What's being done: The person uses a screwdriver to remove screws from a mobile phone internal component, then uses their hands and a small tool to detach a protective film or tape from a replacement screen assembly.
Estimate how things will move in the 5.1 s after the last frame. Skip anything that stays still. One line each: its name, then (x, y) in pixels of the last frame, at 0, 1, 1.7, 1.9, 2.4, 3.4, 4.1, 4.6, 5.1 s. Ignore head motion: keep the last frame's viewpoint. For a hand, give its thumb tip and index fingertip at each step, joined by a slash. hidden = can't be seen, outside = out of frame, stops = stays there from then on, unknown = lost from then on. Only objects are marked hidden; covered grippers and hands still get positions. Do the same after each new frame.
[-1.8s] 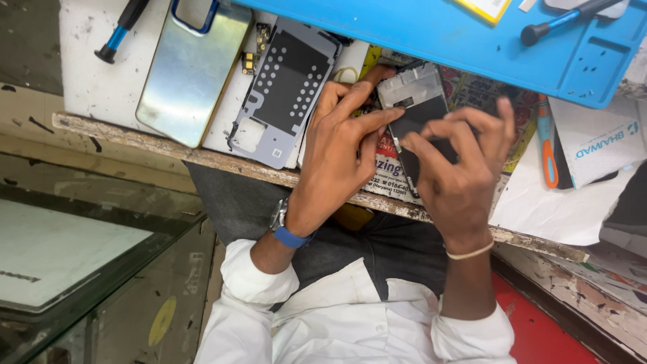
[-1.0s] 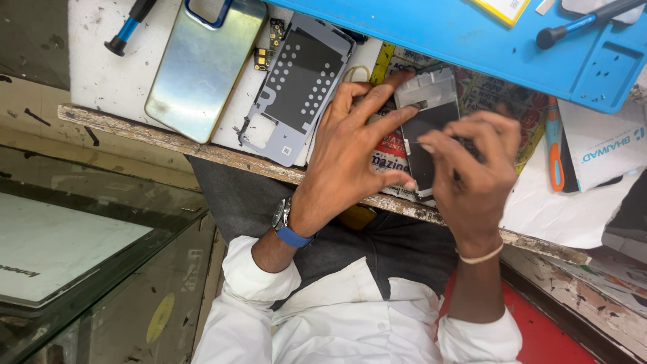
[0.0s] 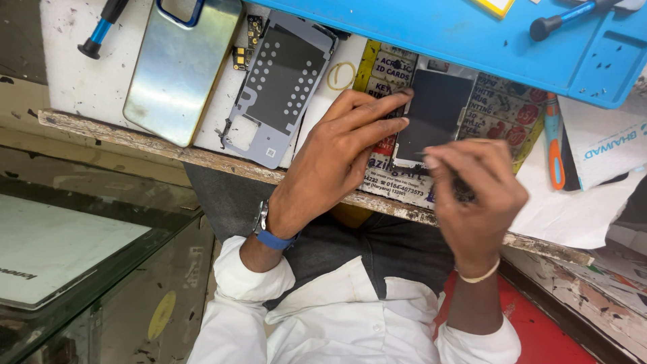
phone screen assembly with black and silver back: (438, 107) (437, 103) (438, 106) (444, 111) (445, 122) (438, 124) (437, 122) (433, 121) (446, 132)
small thin metal blade: (423, 154) (398, 153) (459, 154) (489, 158) (417, 150) (383, 123) (379, 124) (381, 136) (393, 151)
left hand: (369, 146)/(405, 116) (401, 146)/(404, 114) (421, 153)/(408, 95) (449, 182)/(428, 90) (394, 182)/(404, 90) (392, 180)/(379, 84) (387, 176)/(380, 88) (385, 175)/(380, 89) (388, 178)/(393, 105)
right hand: (433, 150)/(436, 145) (403, 164)/(408, 153) (464, 155)/(467, 149) (497, 159)/(500, 155) (428, 154)/(430, 148) (392, 128)/(396, 122) (387, 129)/(390, 120) (389, 142)/(389, 133) (401, 154)/(403, 144)

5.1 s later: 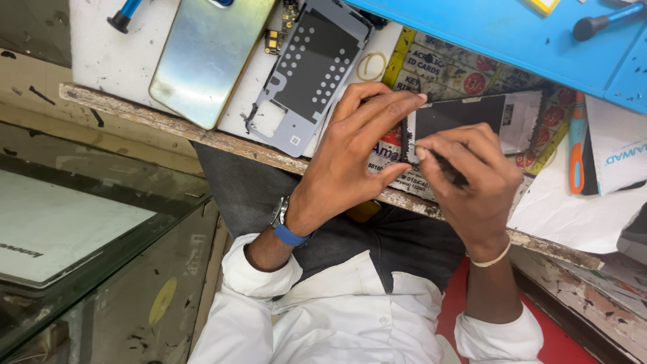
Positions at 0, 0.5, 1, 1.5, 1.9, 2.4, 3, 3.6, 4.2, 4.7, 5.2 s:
phone screen assembly with black and silver back: (473, 126) (475, 125) (473, 123) (473, 122) (472, 122) (473, 126) (474, 132) (462, 128) (460, 129) (458, 129) (455, 131)
small thin metal blade: (414, 145) (409, 147) (409, 146) (406, 146) (404, 153) hidden hidden (501, 146) (418, 115) (418, 114) (412, 104)
left hand: (407, 171)/(422, 96) (407, 168)/(420, 99) (391, 147)/(419, 98) (408, 129)/(412, 101) (406, 128)/(414, 101) (402, 127)/(415, 106) (408, 171)/(425, 117) (410, 131)/(409, 104) (422, 150)/(406, 87) (422, 148)/(405, 85) (419, 148)/(401, 84)
right hand: (422, 148)/(426, 138) (413, 153)/(417, 141) (414, 151)/(417, 141) (410, 152)/(414, 140) (414, 160)/(413, 149) (422, 148)/(408, 144) (460, 143)/(462, 138) (509, 147)/(512, 141) (429, 117)/(431, 111) (428, 115)/(431, 110) (423, 108)/(426, 101)

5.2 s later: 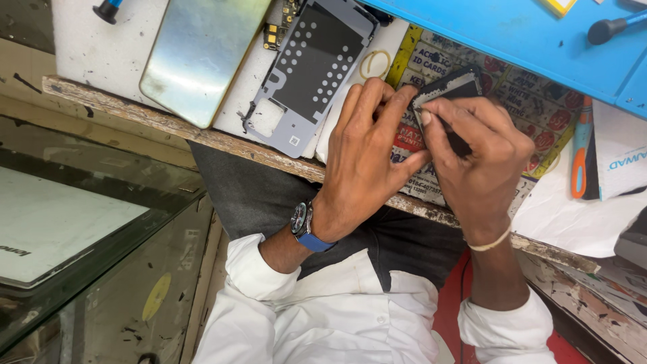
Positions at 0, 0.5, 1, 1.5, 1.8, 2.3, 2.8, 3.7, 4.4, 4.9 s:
phone screen assembly with black and silver back: (462, 138) (459, 135) (458, 137) (457, 135) (456, 134) (453, 136) (451, 136) (479, 170) (454, 138) (449, 137)
small thin metal blade: (420, 109) (420, 109) (416, 106) (416, 109) (416, 111) (410, 105) (407, 98) hidden (413, 120) (410, 120)
left hand: (424, 153)/(409, 89) (425, 152)/(408, 85) (423, 150)/(404, 85) (423, 150)/(405, 81) (422, 149)/(404, 83) (418, 150)/(403, 83) (420, 138)/(400, 87) (446, 169)/(436, 106) (420, 155)/(399, 80) (421, 154)/(396, 82)
right hand: (430, 114)/(434, 107) (432, 111)/(434, 100) (426, 106)/(428, 96) (429, 115)/(431, 106) (428, 116)/(430, 105) (423, 107)/(423, 101) (419, 101)/(423, 96) (452, 128)/(455, 114) (423, 124)/(424, 107) (421, 125)/(425, 109)

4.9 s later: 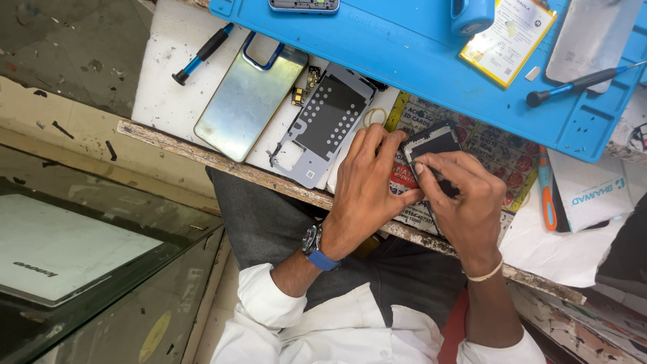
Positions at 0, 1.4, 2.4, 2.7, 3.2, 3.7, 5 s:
small thin metal blade: (413, 163) (410, 155) (407, 141) (407, 140) (406, 147) (417, 147) (422, 158)
left hand: (423, 190)/(402, 134) (421, 187)/(402, 132) (414, 188)/(401, 132) (418, 189)/(400, 132) (423, 195)/(400, 133) (422, 194)/(411, 128) (425, 212)/(411, 141)
right hand: (422, 167)/(425, 155) (417, 157)/(419, 148) (414, 143)/(417, 134) (414, 143)/(417, 133) (414, 150)/(414, 140) (425, 149)/(426, 139) (430, 163)/(431, 155)

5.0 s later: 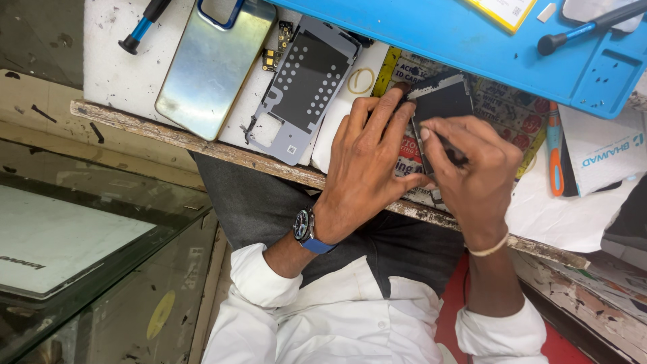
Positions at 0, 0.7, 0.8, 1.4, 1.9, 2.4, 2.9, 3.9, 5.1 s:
phone screen assembly with black and silver back: (452, 138) (452, 136) (451, 137) (451, 137) (451, 135) (442, 121) stops
small thin metal blade: (420, 126) (423, 141) (423, 141) (424, 148) (428, 161) (419, 144) (421, 148) (422, 149) (426, 166)
left hand: (424, 186)/(407, 107) (425, 186)/(407, 107) (425, 185)/(408, 107) (426, 183)/(408, 107) (428, 186)/(408, 108) (423, 186)/(408, 104) (422, 184)/(409, 103) (423, 181)/(404, 94) (428, 185)/(407, 98)
right hand: (429, 131)/(430, 122) (433, 146)/(433, 135) (433, 147)/(435, 137) (432, 148)/(432, 138) (435, 161)/(437, 150) (429, 147)/(431, 136) (430, 151)/(430, 141) (431, 152)/(432, 142) (431, 167)/(433, 158)

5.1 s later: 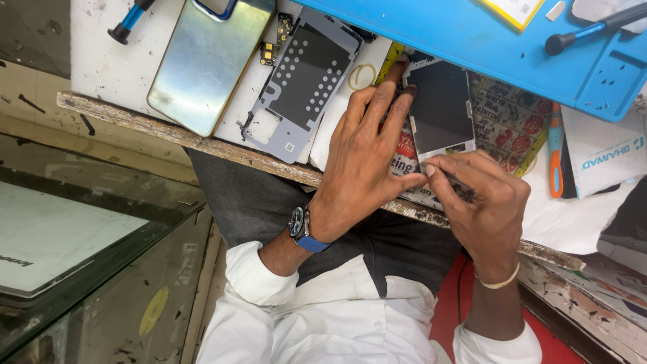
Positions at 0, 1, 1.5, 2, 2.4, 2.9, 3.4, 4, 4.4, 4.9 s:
left hand: (427, 182)/(407, 94) (424, 179)/(404, 94) (419, 168)/(407, 92) (425, 144)/(405, 94) stops
right hand: (430, 164)/(432, 155) (431, 161)/(433, 151) (436, 157)/(439, 147) (431, 173)/(432, 159) (431, 170)/(432, 160) (432, 169)/(436, 161) (433, 169)/(435, 159) (433, 179)/(434, 164) stops

